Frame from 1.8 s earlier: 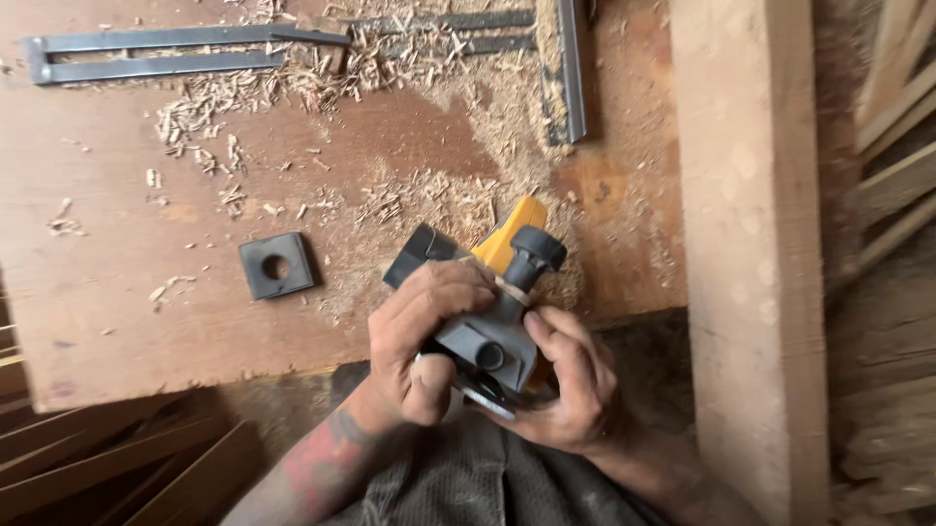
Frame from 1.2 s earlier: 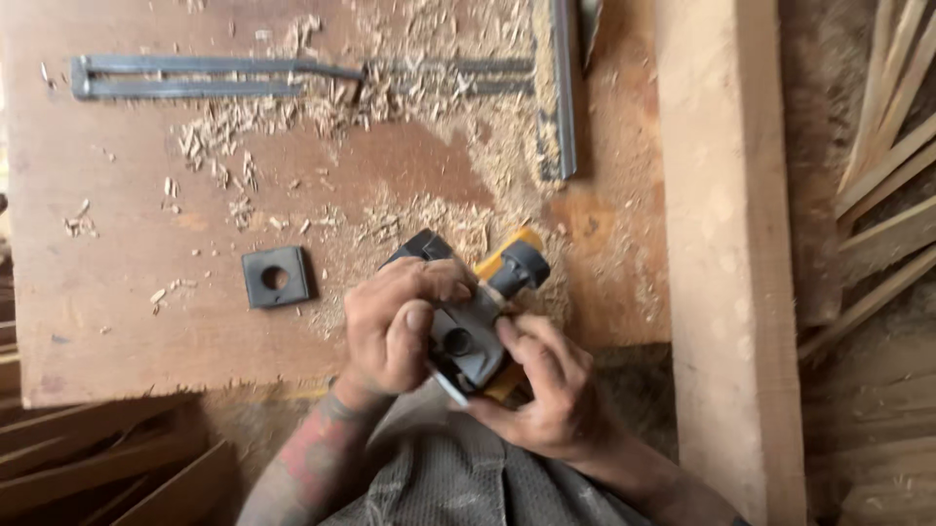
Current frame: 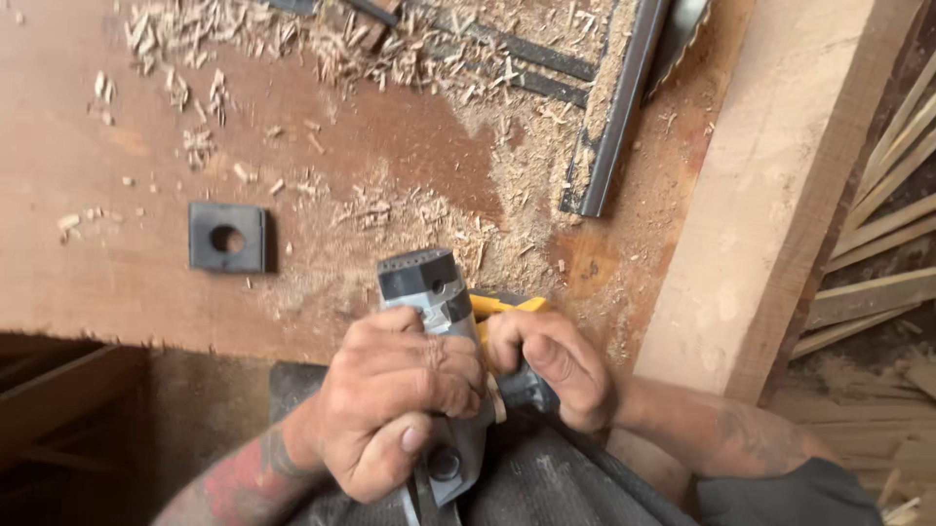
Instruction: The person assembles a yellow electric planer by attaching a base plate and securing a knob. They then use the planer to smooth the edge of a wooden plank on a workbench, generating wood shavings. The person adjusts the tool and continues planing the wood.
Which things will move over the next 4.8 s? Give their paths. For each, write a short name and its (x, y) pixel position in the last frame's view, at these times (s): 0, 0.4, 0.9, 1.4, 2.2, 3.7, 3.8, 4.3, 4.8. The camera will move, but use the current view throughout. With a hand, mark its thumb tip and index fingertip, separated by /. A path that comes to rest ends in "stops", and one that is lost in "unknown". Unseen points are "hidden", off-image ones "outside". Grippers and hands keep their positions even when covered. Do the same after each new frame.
yellow and grey electric planer: (453, 373) (458, 383) (462, 392) (470, 378) (452, 381) (438, 309) (430, 306) (422, 320) (330, 441)
left hand: (420, 422)/(456, 409) (427, 440)/(459, 428) (421, 448)/(458, 430) (417, 424)/(456, 404) (419, 437)/(455, 419) (392, 233)/(450, 269) (324, 192)/(404, 253) (90, 161)/(168, 165) (259, 365)/(283, 356)
right hand: (539, 352)/(513, 366) (526, 436)/(509, 362) (526, 452)/(508, 382) (532, 404)/(535, 362) (560, 393)/(497, 364) (494, 302)/(494, 251) (499, 311)/(498, 261) (463, 376)/(481, 340) (372, 516)/(398, 492)

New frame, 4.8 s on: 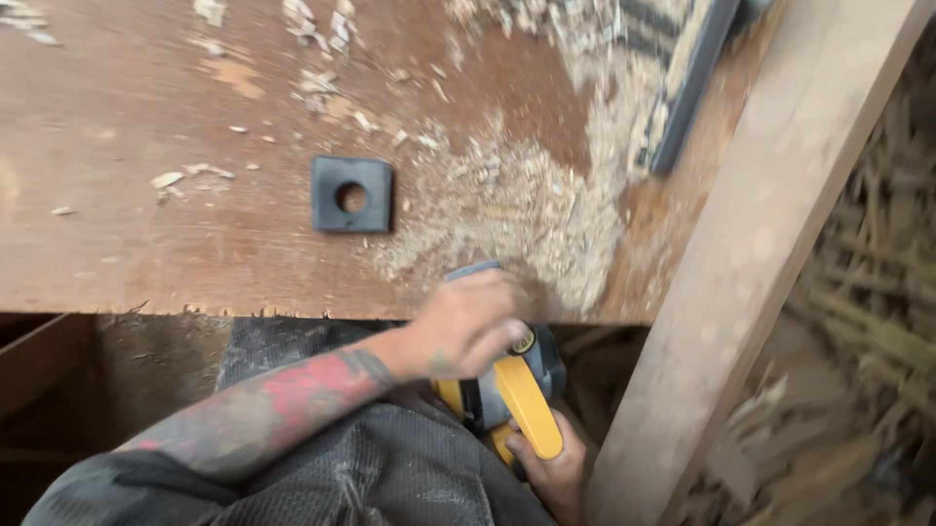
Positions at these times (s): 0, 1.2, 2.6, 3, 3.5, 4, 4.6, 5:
yellow and grey electric planer: (505, 377) (514, 361) (518, 376) (526, 359) (537, 369) (546, 365) (546, 364) (549, 356)
left hand: (513, 314)/(514, 306) (516, 260)/(536, 242) (524, 270)/(542, 240) (505, 252)/(516, 223) (525, 258)/(529, 225) (524, 267)/(533, 241) (527, 268)/(544, 243) (529, 266)/(546, 242)
right hand: (511, 436)/(524, 414) (483, 436)/(496, 389) (505, 284)/(516, 267) (532, 264)/(533, 247) (542, 250)/(555, 217) (540, 256)/(558, 221) (578, 256)/(570, 237) (562, 350)/(567, 312)

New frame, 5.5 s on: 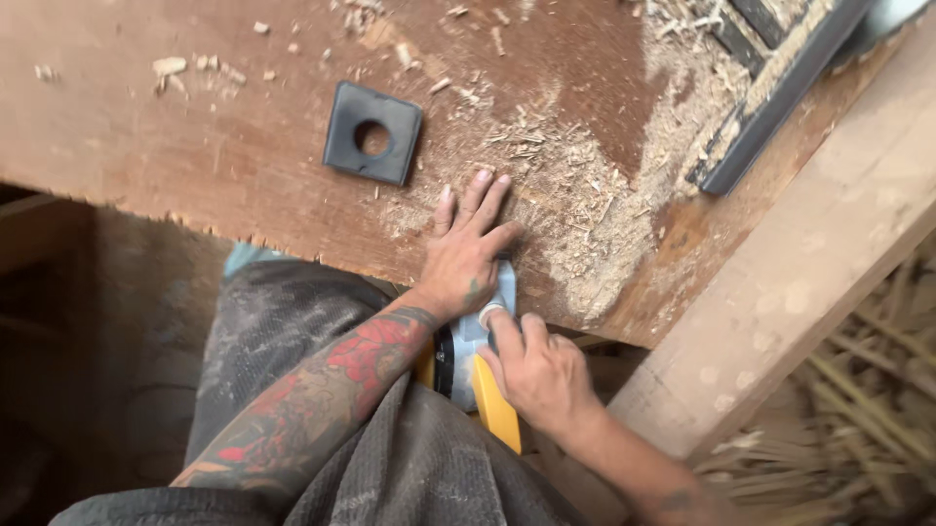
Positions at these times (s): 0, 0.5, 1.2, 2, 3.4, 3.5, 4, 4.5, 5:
yellow and grey electric planer: (474, 365) (495, 368) (526, 368) (517, 367) (515, 361) (510, 359) (515, 361) (511, 361) (497, 360)
left hand: (491, 256)/(518, 231) (520, 256)/(539, 237) (551, 254)/(559, 239) (552, 259)/(560, 243) (546, 264)/(553, 255) (542, 265)/(552, 255) (536, 268)/(553, 255) (533, 267)/(553, 253) (524, 262)/(545, 246)
right hand: (482, 353)/(494, 314) (504, 349)/(528, 315) (551, 319)/(568, 315) (536, 355)/(558, 334) (561, 339)/(547, 360) (535, 355)/(559, 315) (527, 360)/(561, 348) (538, 334)/(549, 330) (536, 353)/(551, 313)

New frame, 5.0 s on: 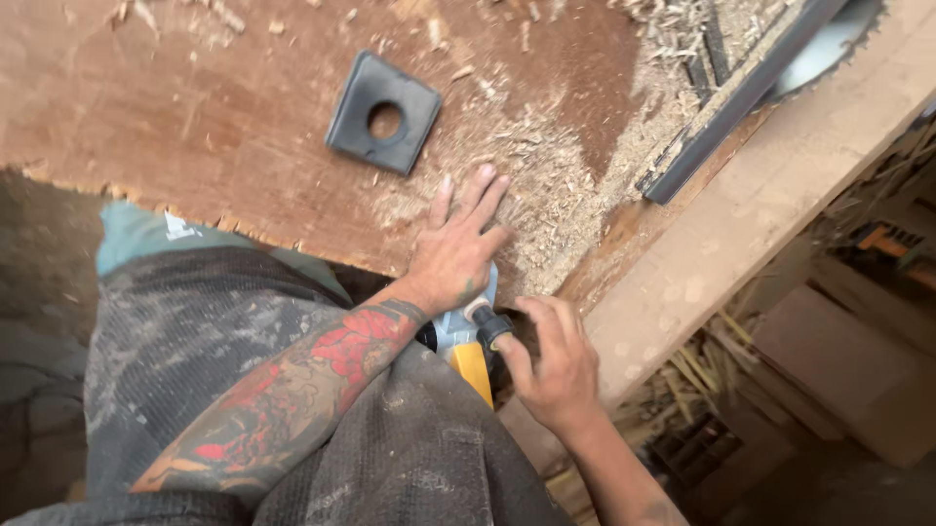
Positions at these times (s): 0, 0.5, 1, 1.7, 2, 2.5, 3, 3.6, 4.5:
yellow and grey electric planer: (462, 342) (450, 348) (456, 348) (482, 349) (495, 348) (516, 362) (546, 358) (554, 363) (516, 332)
left hand: (487, 249)/(506, 234) (488, 256)/(492, 230) (484, 245)/(514, 214) (406, 374)/(486, 359) (399, 388)/(493, 345) (447, 424)/(502, 343) (492, 432)/(525, 338) (466, 427)/(485, 332) (427, 373)/(449, 308)
right hand: (505, 338)/(523, 303) (458, 298)/(469, 281) (541, 273)/(539, 257) (607, 283)/(608, 267) (622, 284)/(624, 267) (632, 284)/(629, 268) (637, 266)/(628, 261) (690, 268)/(667, 263) (681, 241)/(686, 222)

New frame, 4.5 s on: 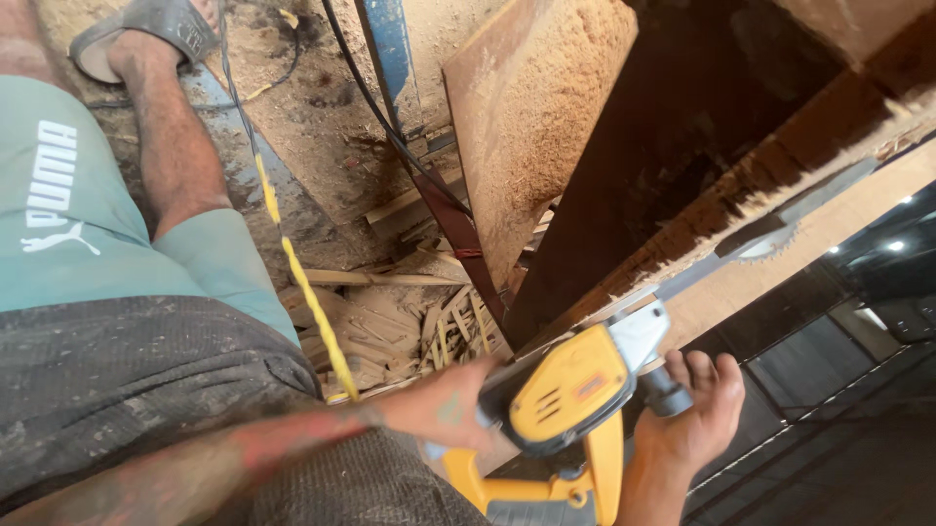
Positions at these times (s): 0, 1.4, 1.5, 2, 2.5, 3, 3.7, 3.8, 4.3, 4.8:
yellow and grey electric planer: (563, 406) (626, 403) (624, 402) (642, 419) (639, 409) (631, 410) (628, 410) (626, 408) (619, 408) (615, 408)
left hand: (492, 444)/(486, 354) (524, 432)/(518, 372) (523, 430)/(517, 370) (535, 461)/(531, 401) (533, 448)/(527, 383) (521, 434)/(519, 373) (518, 428)/(518, 365) stops
right hand: (735, 381)/(722, 359) (704, 466)/(674, 421) (709, 467)/(672, 415) (733, 473)/(699, 422) (717, 463)/(695, 412) (708, 459)/(678, 425) (705, 462)/(676, 424) (704, 460)/(673, 421) (694, 455)/(665, 423) (690, 453)/(664, 418)

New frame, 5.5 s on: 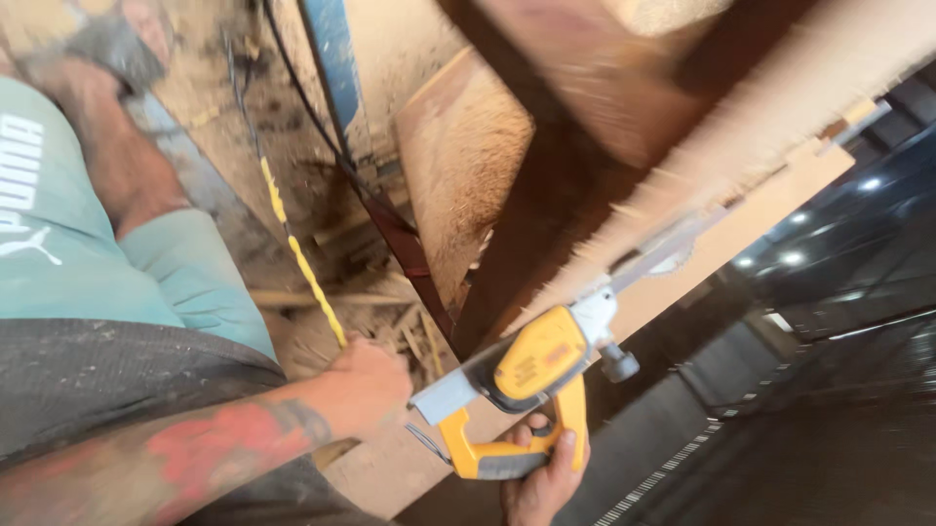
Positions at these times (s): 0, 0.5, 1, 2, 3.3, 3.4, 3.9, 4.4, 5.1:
yellow and grey electric planer: (524, 380) (495, 378) (457, 356) (506, 333) (549, 358) (554, 354) (553, 376) (509, 403) (501, 420)
left hand: (404, 425)/(389, 402) (545, 378)/(563, 356) (493, 313)/(522, 300) (524, 384)/(523, 367) (516, 323)/(512, 303) (525, 319)/(520, 298) (534, 320)/(529, 299) (528, 320)/(525, 299) (527, 332)/(519, 314)
right hand: (572, 434)/(566, 409) (504, 401)/(511, 381) (561, 405)/(576, 380) (541, 377)/(512, 361) (570, 361)/(583, 360) (569, 359)/(579, 359) (559, 370)/(562, 359) (498, 426)/(506, 391) (488, 434)/(483, 412)

